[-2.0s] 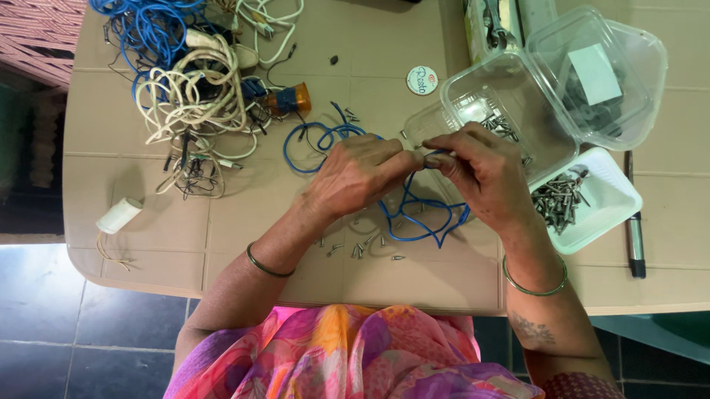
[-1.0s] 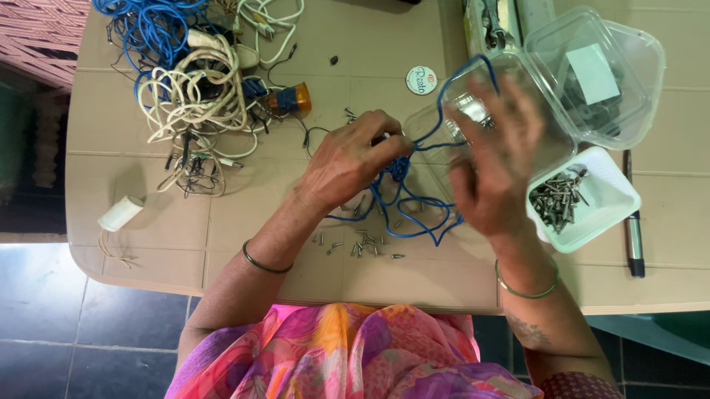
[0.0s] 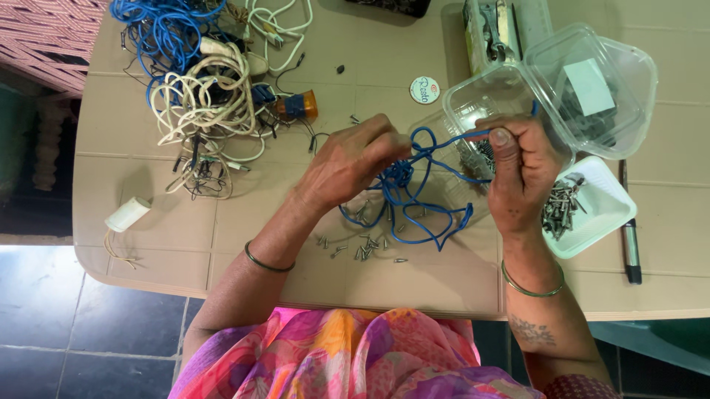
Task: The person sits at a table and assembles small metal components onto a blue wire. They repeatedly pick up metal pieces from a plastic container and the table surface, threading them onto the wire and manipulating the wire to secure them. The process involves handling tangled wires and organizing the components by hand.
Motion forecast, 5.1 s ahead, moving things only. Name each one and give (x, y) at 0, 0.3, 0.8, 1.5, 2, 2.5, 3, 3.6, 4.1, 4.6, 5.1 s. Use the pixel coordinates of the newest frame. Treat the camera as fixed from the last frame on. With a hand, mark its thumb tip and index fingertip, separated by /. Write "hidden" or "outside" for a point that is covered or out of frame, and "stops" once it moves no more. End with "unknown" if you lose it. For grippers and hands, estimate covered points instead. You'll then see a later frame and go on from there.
tangled blue wire: (402, 173) (403, 171) (402, 170) (401, 167) (391, 156) (389, 157) (393, 152) (392, 154) stops
left hand: (398, 159)/(404, 146) (398, 158)/(404, 147) (400, 150)/(397, 129) (396, 148)/(396, 125) (335, 104)/(321, 101) (336, 114)/(326, 108) (366, 130)/(366, 122) (360, 126)/(342, 110) (341, 123)/(324, 112) (303, 86)/(311, 114) (311, 110)/(307, 84)
right hand: (500, 132)/(488, 131) (462, 150)/(454, 150) (473, 147)/(464, 151) (492, 139)/(499, 173) (481, 144)/(496, 169) (507, 130)/(511, 103) (434, 155)/(434, 144) (480, 144)/(475, 137) (517, 128)/(513, 121) (470, 148)/(467, 135) (451, 139)/(453, 133)

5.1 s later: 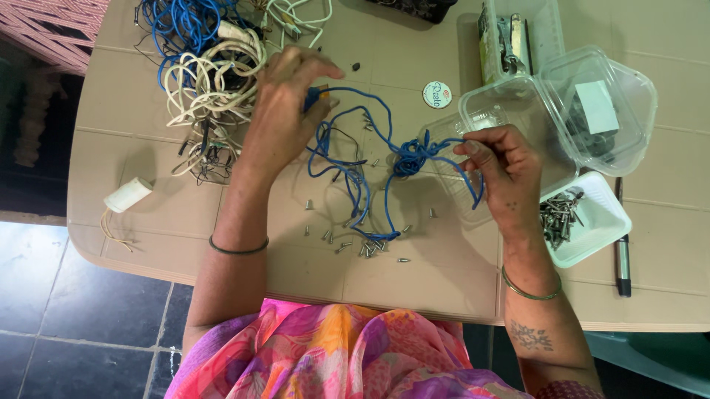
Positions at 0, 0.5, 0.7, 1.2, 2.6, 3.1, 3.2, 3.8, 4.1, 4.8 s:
tangled blue wire: (408, 157) (413, 157) (408, 151) (428, 152) (417, 155) (412, 154) (408, 155) (404, 156) (402, 155) (409, 153)
left hand: (333, 103)/(333, 77) (409, 156)/(407, 143) (386, 137)/(392, 134) (407, 171)/(411, 164) (410, 150)/(387, 124) (386, 114)/(385, 100) (365, 116)/(371, 85) (252, 49)/(293, 38) (224, 57)/(290, 51) (361, 98)/(346, 98)
right hand: (469, 143)/(469, 137) (468, 157)/(475, 154) (460, 168)/(465, 164) (461, 161)/(451, 172) (461, 156)/(465, 150) (526, 134)/(529, 133) (528, 132)/(528, 131) (529, 126)/(528, 128) (492, 140)/(489, 136) (475, 152)/(472, 147)

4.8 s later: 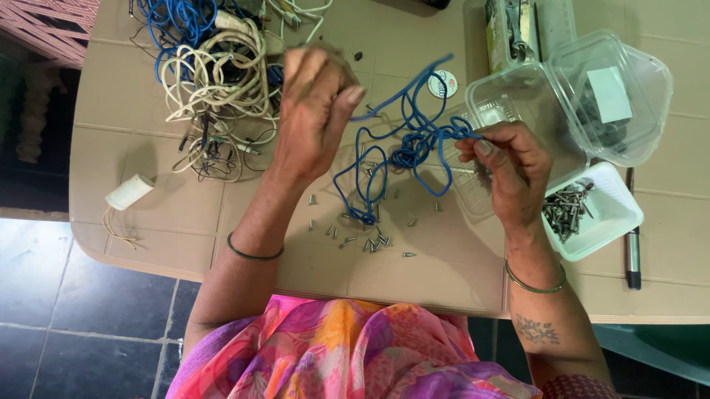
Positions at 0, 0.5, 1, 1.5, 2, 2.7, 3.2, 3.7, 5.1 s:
tangled blue wire: (415, 146) (413, 148) (430, 154) (433, 150) (415, 142) (413, 145) (412, 147) (416, 151) (419, 159)
left hand: (364, 90)/(349, 90) (391, 155)/(394, 115) (411, 169)/(424, 148) (416, 155)/(418, 145) (401, 126)/(399, 116) (375, 102)/(374, 93) (364, 100)/(372, 89) (385, 109)/(383, 103) (386, 127)/(401, 120)
right hand: (483, 144)/(479, 139) (481, 146)/(481, 140) (469, 147)/(475, 138) (430, 174)/(442, 148) (500, 134)/(493, 135) (508, 157)/(496, 133) (555, 142)/(538, 144) (461, 186)/(469, 165) (522, 144)/(522, 147)

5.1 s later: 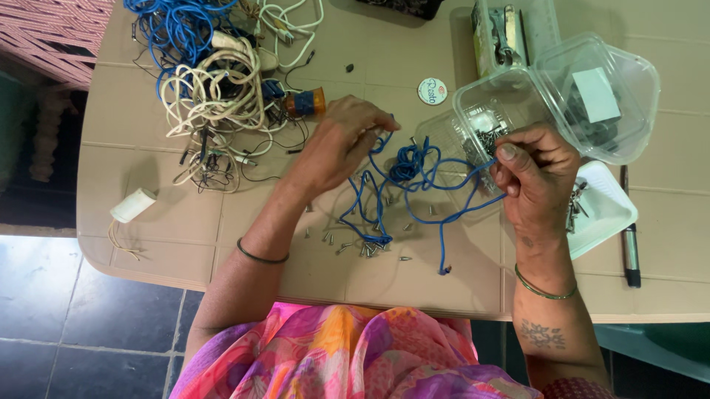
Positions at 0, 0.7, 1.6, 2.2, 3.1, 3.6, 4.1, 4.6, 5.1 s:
tangled blue wire: (408, 164) (402, 203) (398, 165) (408, 170) (399, 160) (396, 159) (400, 158) (401, 164) (407, 170)
left hand: (375, 135)/(389, 127) (406, 189)/(407, 177) (357, 133)/(383, 108) (396, 192)/(389, 169) (266, 70)/(281, 71) (128, 70)/(190, 71) (290, 76)/(292, 90) (148, 63)/(192, 103) (383, 199)/(394, 159)
right hand: (506, 146)/(507, 149) (512, 158)/(507, 159) (472, 159)/(466, 164) (483, 147)/(478, 150) (464, 162)/(470, 160) (510, 138)/(514, 151) (583, 119)/(565, 143) (597, 115)/(584, 130) (563, 124)/(545, 136)

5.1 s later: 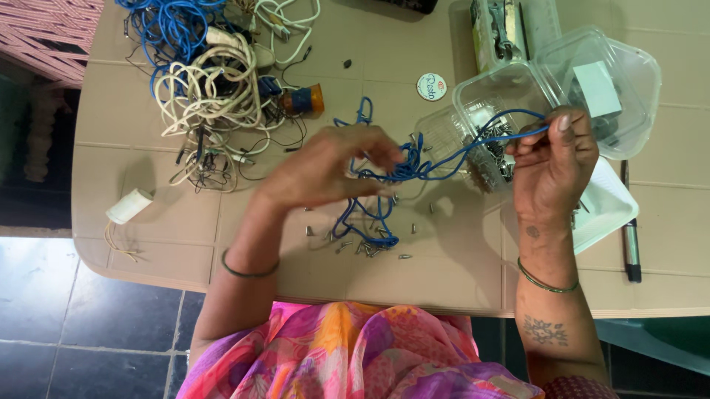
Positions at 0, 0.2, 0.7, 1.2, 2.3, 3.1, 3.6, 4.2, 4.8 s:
tangled blue wire: (408, 166) (413, 171) (402, 159) (417, 165) (401, 160) (407, 162) (391, 166) (400, 168) (390, 167)
left hand: (384, 197)/(395, 156) (420, 196)/(422, 156) (381, 145)/(387, 127) (411, 164)/(414, 149) (387, 131)/(383, 119) (406, 157)/(403, 141) (385, 130)/(378, 119) (402, 156)/(402, 141) (354, 113)/(357, 61)
right hand: (568, 119)/(549, 131) (564, 121)/(547, 132) (567, 115)/(561, 117) (420, 179)/(442, 140) (541, 122)/(589, 95) (497, 139)/(484, 144) (596, 118)/(573, 130) (427, 168)/(445, 161) (666, 145)/(616, 176)

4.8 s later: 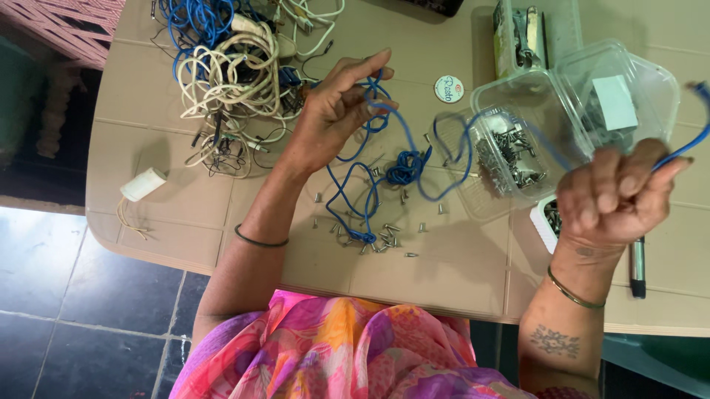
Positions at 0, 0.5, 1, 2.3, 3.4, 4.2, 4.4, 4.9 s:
tangled blue wire: (406, 165) (408, 164) (402, 165) (402, 167) (403, 160) (435, 198) (436, 212) (434, 210)
left hand: (375, 109)/(384, 58) (380, 103)/(386, 94) (411, 139)/(406, 120) (391, 102)/(376, 103) (403, 137)/(385, 126) (419, 160)/(426, 147) (422, 166)/(428, 157) (435, 174)/(435, 158)
right hand: (683, 162)/(631, 189) (551, 171)/(524, 158) (424, 217)/(421, 187) (459, 211)/(462, 223) (518, 166)/(522, 191) (442, 180)/(461, 157) (441, 177)/(443, 181) (466, 174)/(461, 175)

